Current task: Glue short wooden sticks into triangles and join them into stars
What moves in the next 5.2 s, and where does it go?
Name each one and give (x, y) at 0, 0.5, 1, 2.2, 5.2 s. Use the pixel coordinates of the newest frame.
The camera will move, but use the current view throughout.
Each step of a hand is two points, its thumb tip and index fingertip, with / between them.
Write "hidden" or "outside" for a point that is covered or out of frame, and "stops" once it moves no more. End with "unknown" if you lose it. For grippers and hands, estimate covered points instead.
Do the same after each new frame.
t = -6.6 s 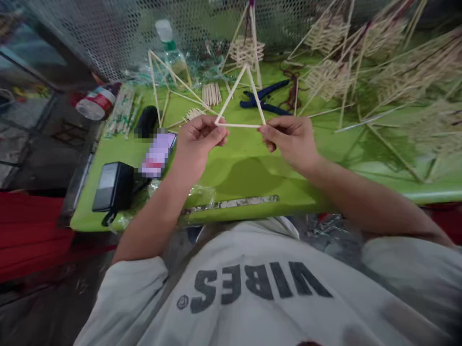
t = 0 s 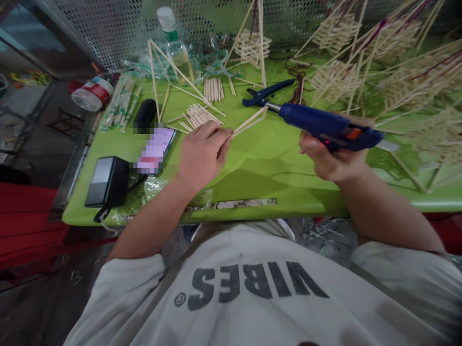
glued wooden stick triangle: (249, 120) (248, 116) (245, 107) (104, 7) (164, 122)
blue hot glue gun: hidden hidden (344, 110) hidden (275, 134)
left hand: (227, 138)/(232, 136) (227, 137)/(230, 135) (228, 133)/(229, 136) (138, 72)/(143, 83) (172, 146)/(171, 151)

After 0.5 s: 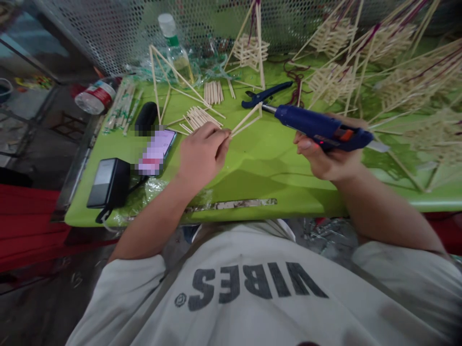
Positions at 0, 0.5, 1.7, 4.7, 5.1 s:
glued wooden stick triangle: (247, 118) (244, 109) (107, 16) (165, 125) (185, 109)
blue hot glue gun: hidden (341, 112) hidden (274, 135) (274, 135)
bunch of short wooden sticks: (200, 118) (200, 118) (200, 118) (205, 124) (209, 125)
left hand: (227, 138)/(230, 137) (228, 135)/(229, 138) (140, 77)/(144, 87) (173, 147)/(171, 152) (178, 115)/(175, 119)

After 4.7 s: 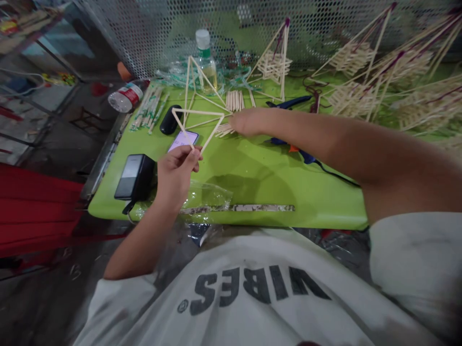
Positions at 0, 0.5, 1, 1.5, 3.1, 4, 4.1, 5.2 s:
glued wooden stick triangle: (197, 127) (210, 114) (211, 118) stops
bunch of short wooden sticks: (226, 129) (230, 130) (283, 82) (288, 80) hidden (258, 123) stops
left hand: (201, 148)/(198, 152) (203, 119)/(201, 122) (208, 123)/(200, 122) (210, 98)/(212, 92) (216, 120)/(222, 124) (222, 120)/(225, 126) (223, 121)/(225, 126) unknown
right hand: (234, 134)/(236, 131) (242, 133)/(242, 133) (277, 99)/(279, 100) (271, 98)/(282, 109) (245, 128)/(249, 125) (280, 107)/(298, 127) (285, 108)/(302, 131) (268, 124)/(286, 127)

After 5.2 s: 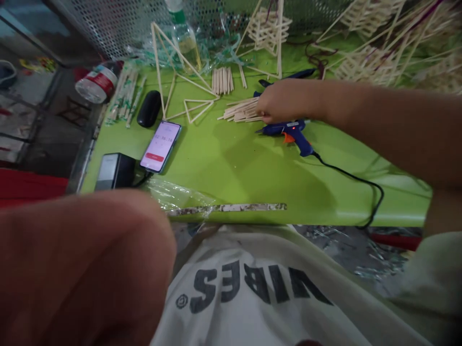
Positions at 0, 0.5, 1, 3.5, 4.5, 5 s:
right hand: (261, 109)/(281, 111) (242, 199)/(222, 176) (251, 174)/(243, 174) (390, 215)/(378, 217) (285, 135)/(281, 140) unknown

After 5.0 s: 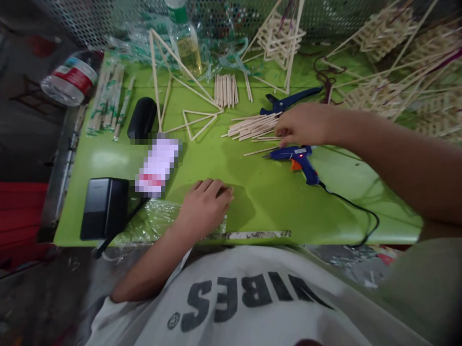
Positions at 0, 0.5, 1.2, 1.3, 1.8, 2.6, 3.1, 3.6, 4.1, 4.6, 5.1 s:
short wooden stick: hidden hidden hidden hidden hidden (262, 193) (257, 187) (245, 189) stops
short wooden stick: hidden hidden hidden hidden hidden (257, 174) (262, 177) (255, 169) (264, 185) stops
short wooden stick: hidden hidden hidden hidden hidden hidden hidden hidden (261, 190) (262, 205) (262, 205)
left hand: (225, 195)/(229, 192) (227, 194)/(228, 193) (225, 195)/(226, 195) (225, 194)/(226, 195) (230, 201)/(230, 200) (227, 211)/(224, 206) (254, 179)/(243, 172) (247, 182)/(249, 176) (236, 170)/(241, 164) unknown

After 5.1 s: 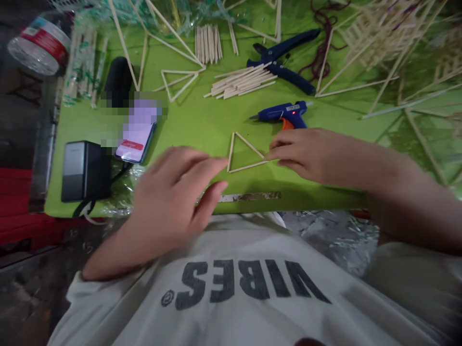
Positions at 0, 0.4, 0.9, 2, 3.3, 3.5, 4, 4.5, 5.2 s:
blue hot glue gun: (287, 113) (287, 113) (287, 113) (287, 113) (287, 113) (287, 113) (287, 113) (287, 114) (316, 88)
right hand: (281, 159)/(269, 166) (277, 158)/(264, 169) (277, 158)/(261, 166) (267, 161)/(254, 162) (270, 160)/(254, 162) (268, 161)/(253, 161) (272, 160)/(259, 160) (288, 131)/(308, 132) (293, 121)/(302, 116)

